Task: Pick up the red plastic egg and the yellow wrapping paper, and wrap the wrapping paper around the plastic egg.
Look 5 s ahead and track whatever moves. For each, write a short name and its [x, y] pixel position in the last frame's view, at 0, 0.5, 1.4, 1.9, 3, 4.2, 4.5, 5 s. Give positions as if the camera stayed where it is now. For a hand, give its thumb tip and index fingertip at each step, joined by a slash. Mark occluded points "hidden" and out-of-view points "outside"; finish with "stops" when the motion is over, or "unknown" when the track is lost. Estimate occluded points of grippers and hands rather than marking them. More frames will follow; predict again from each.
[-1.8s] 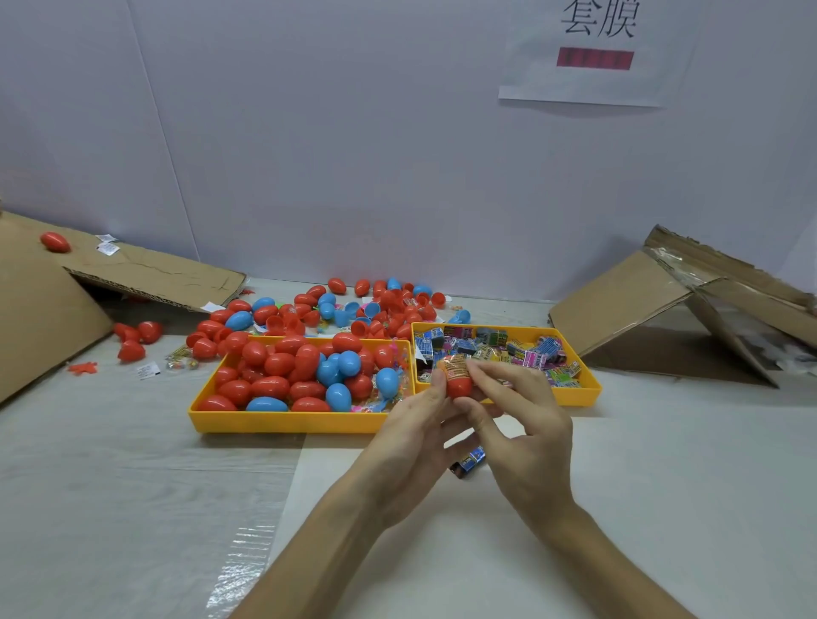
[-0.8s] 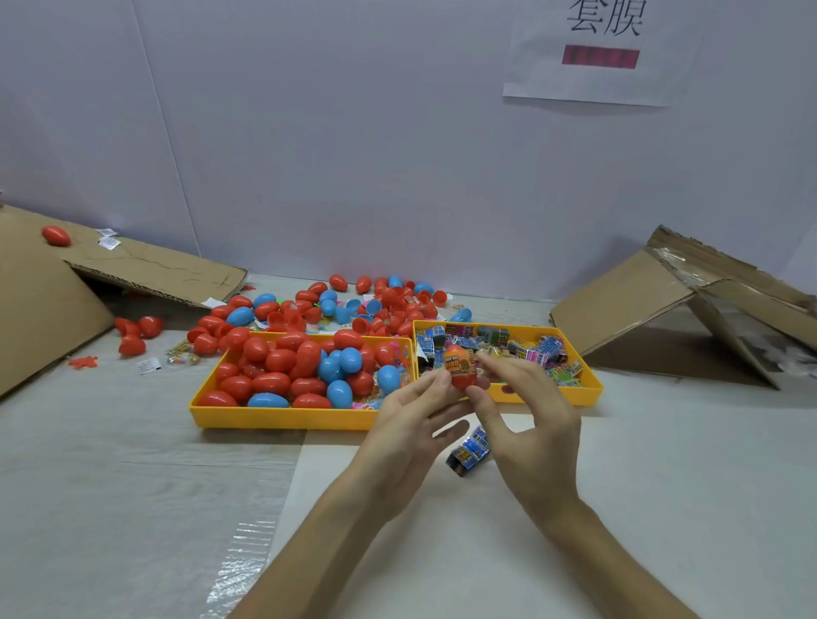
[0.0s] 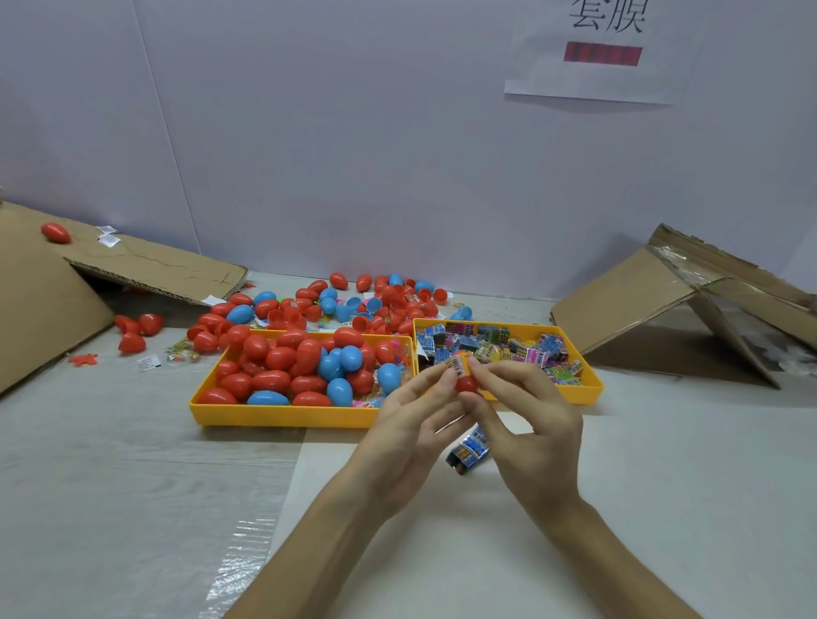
yellow printed wrapper: [462, 365] [459, 367] [462, 371] [456, 370] [468, 380] [467, 374] [457, 370] [460, 371]
left hand: [457, 372]/[468, 361] [458, 375]/[456, 359] [459, 379]/[457, 366] [460, 373]/[456, 353] [485, 393]/[475, 357] [456, 379]/[449, 372] [454, 379]/[446, 375] [446, 376]/[446, 373]
right hand: [468, 392]/[478, 356] [466, 392]/[474, 352] [471, 393]/[475, 366] [477, 384]/[474, 369] [489, 391]/[489, 396] [475, 379]/[481, 380] [471, 389]/[472, 385] [478, 387]/[478, 350]

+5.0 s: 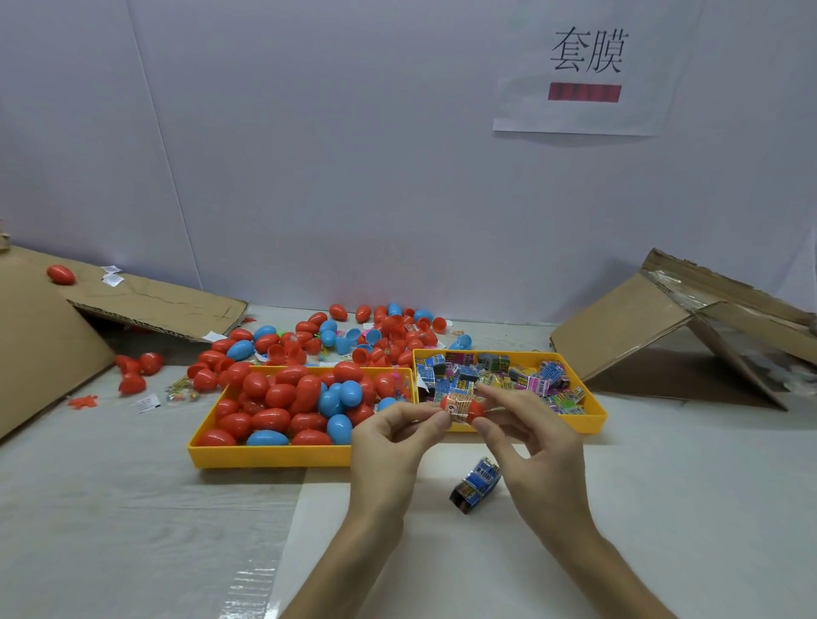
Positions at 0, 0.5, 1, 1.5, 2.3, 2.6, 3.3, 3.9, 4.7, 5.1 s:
red plastic egg: [462, 407] [459, 410] [456, 414] [460, 411] [463, 411] [459, 419] [473, 431] [474, 435] [481, 405] [516, 383]
yellow printed wrapper: [460, 406] [456, 409] [452, 413] [458, 409] [458, 411] [465, 418] [478, 429] [479, 434] [490, 407] [516, 385]
left hand: [446, 411]/[445, 408] [440, 409]/[447, 411] [438, 408]/[445, 414] [465, 415]/[464, 376] [459, 409]/[460, 385] [470, 415]/[470, 393] [473, 422]/[470, 410] [473, 428]/[470, 419] [460, 407]/[441, 408] [484, 487]/[492, 464]
right hand: [478, 422]/[477, 384] [470, 426]/[466, 398] [469, 424]/[466, 401] [479, 418]/[469, 391] [481, 409]/[466, 391] [474, 412]/[465, 394] [480, 410]/[461, 408] [484, 412]/[462, 411] [494, 402]/[481, 392] [521, 382]/[508, 387]

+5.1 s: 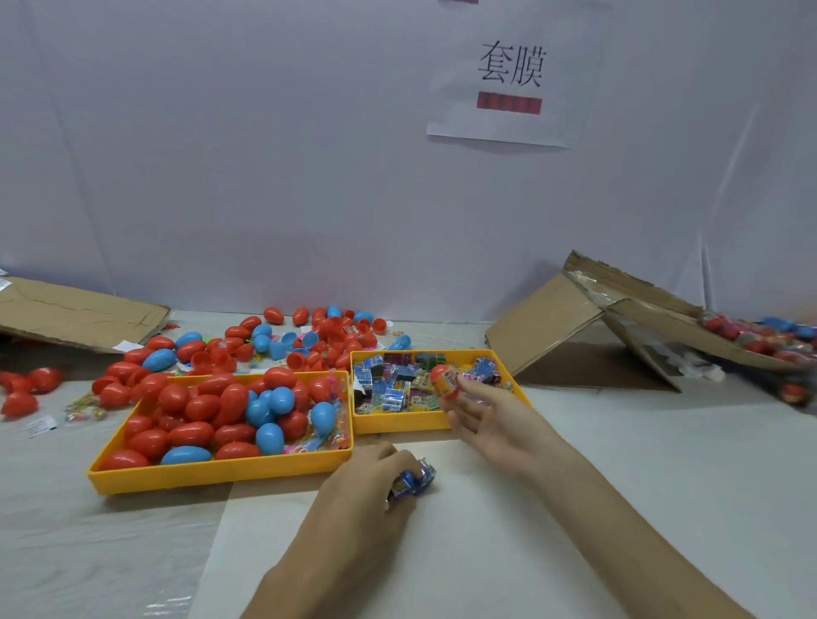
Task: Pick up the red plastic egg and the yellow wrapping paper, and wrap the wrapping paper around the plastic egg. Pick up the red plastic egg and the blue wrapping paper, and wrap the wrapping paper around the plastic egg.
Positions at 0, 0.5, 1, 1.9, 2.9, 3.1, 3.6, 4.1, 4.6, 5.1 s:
red plastic egg: [444, 382] [665, 298] hidden hidden hidden hidden hidden hidden hidden hidden
yellow printed wrapper: [444, 383] [665, 298] hidden hidden hidden hidden hidden hidden hidden hidden
stack of printed wrappers: [411, 481] [415, 470] [388, 438] [404, 446] [408, 483] stops
blue printed wrapper: hidden hidden [398, 429] [439, 395] [394, 418] [392, 417] [387, 429] [391, 428] [397, 411] [388, 411]
red plastic egg: [232, 403] [232, 403] [232, 403] [232, 403] [232, 403] [232, 403] [232, 403] [232, 403] [233, 400] [314, 392]
left hand: [418, 485]/[426, 462] [412, 480]/[422, 456] [399, 453]/[401, 421] [412, 457]/[408, 435] [388, 421]/[394, 429] [380, 418]/[386, 426] [378, 428]/[372, 436] [382, 425]/[371, 433] [268, 405]/[226, 368] [315, 386]/[298, 369]
right hand: [452, 380]/[441, 385] [464, 357]/[457, 371] [392, 421]/[411, 427] [443, 384]/[444, 392] [399, 417]/[395, 419] [403, 416]/[395, 417] [393, 426]/[391, 431] [398, 422]/[389, 423] [407, 409]/[394, 397] [405, 411]/[389, 402]

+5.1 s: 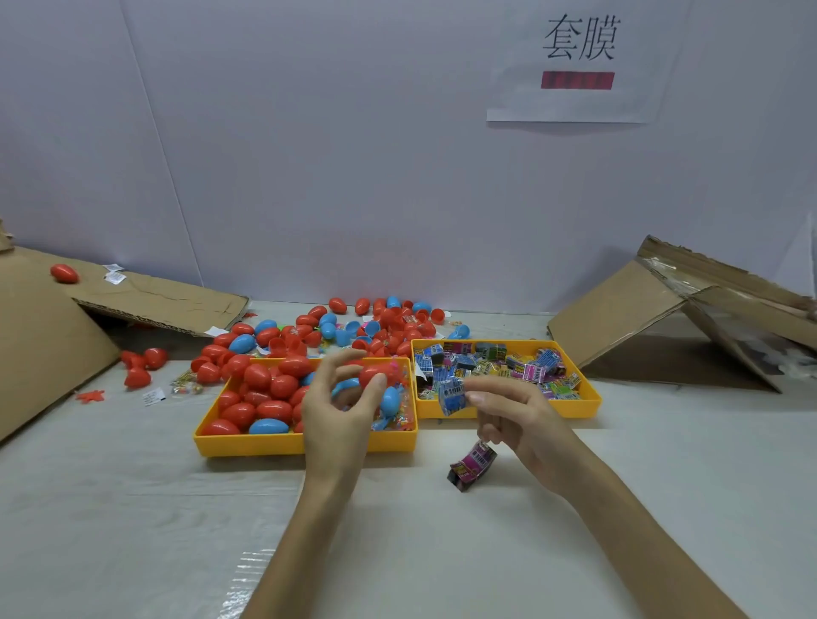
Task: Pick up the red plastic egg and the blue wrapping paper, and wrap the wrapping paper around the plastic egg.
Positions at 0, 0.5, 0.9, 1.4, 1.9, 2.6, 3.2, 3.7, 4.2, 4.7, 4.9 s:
blue printed wrapper: [452, 396] [453, 385] [457, 388] [454, 393] [447, 401] [443, 412] [451, 397] stops
red plastic egg: [380, 375] [406, 377] [425, 395] [429, 403] [429, 405] [430, 413] [438, 398] stops
left hand: [382, 369]/[366, 352] [403, 373]/[405, 361] [414, 376]/[430, 379] [419, 380]/[440, 389] [418, 380]/[436, 393] [422, 379]/[437, 399] [436, 397]/[443, 377] [436, 396]/[442, 378] [437, 399]/[447, 384] [442, 402]/[444, 388] [442, 403]/[444, 392]
right hand: [468, 396]/[452, 387] [477, 392]/[457, 384] [478, 389]/[457, 385] [467, 396]/[455, 390] [461, 406]/[457, 397] [443, 412]/[442, 398] [455, 396]/[454, 386] [457, 397]/[456, 386] [454, 398]/[452, 388] stops

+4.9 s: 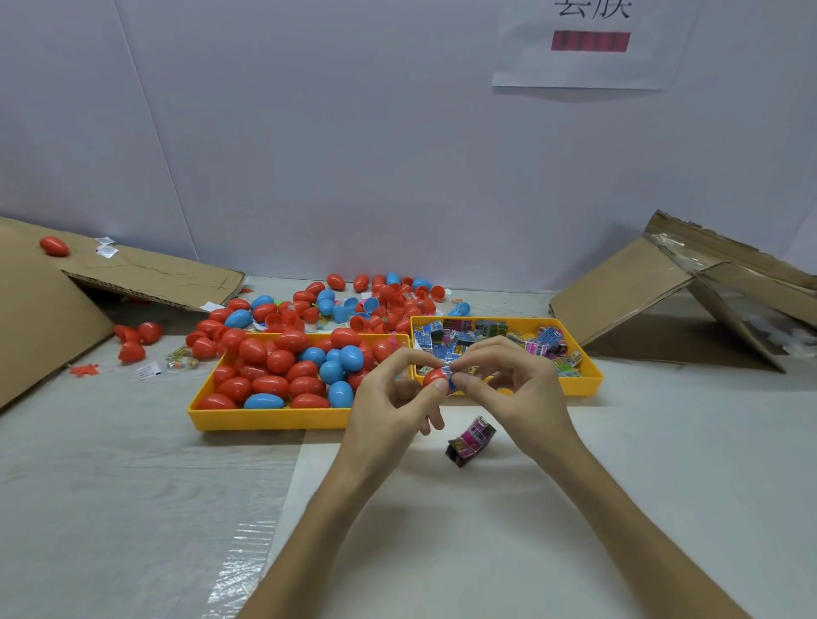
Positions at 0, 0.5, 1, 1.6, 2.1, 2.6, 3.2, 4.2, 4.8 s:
blue printed wrapper: [449, 376] [450, 363] [437, 351] [433, 354] [437, 352] [432, 342] [434, 354] [439, 357] [442, 360]
red plastic egg: [438, 379] [442, 375] [439, 369] [438, 371] [440, 367] stops
left hand: [441, 378]/[443, 368] [441, 370]/[431, 375] [431, 364]/[435, 366] [432, 357]/[443, 373] [435, 357]/[442, 375] [432, 357]/[458, 366] [436, 357]/[454, 378] [439, 359]/[471, 379] [450, 373]/[438, 349]
right hand: [449, 374]/[451, 362] [452, 363]/[470, 373] [439, 384]/[449, 358] [443, 382]/[450, 357] [448, 378]/[456, 359] [445, 379]/[458, 347] [447, 383]/[452, 356] [450, 384]/[451, 361] [448, 363]/[457, 342]

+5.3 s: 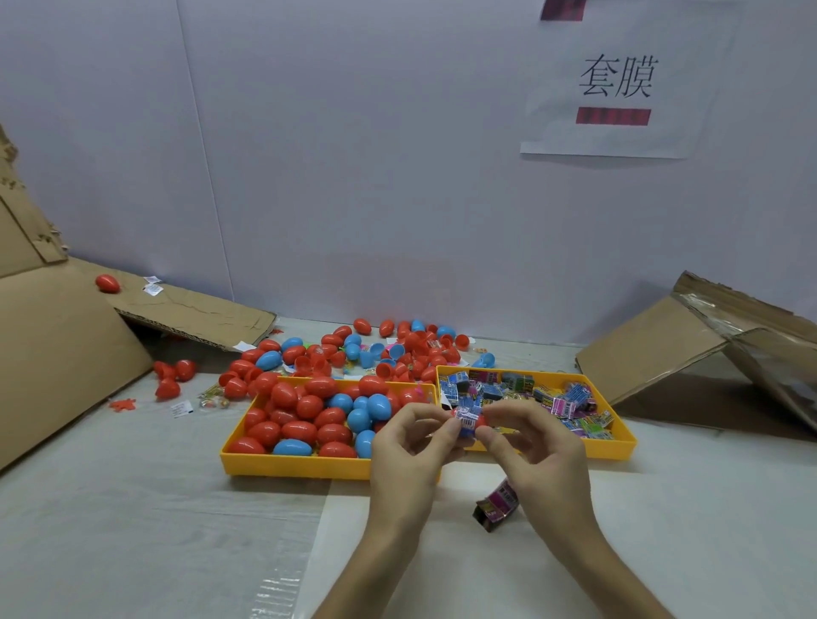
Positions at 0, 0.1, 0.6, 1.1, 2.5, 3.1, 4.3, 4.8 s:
left hand: [459, 420]/[456, 420] [455, 419]/[456, 417] [453, 419]/[455, 418] [454, 421]/[455, 422] [449, 433]/[450, 432] [447, 434]/[447, 435] [452, 418]/[455, 422] [448, 420]/[454, 426]
right hand: [480, 431]/[483, 414] [479, 432]/[481, 412] [484, 429]/[484, 415] [481, 434]/[481, 421] [471, 440]/[473, 433] [475, 438]/[474, 429] [477, 435]/[477, 403] [477, 439]/[473, 406]

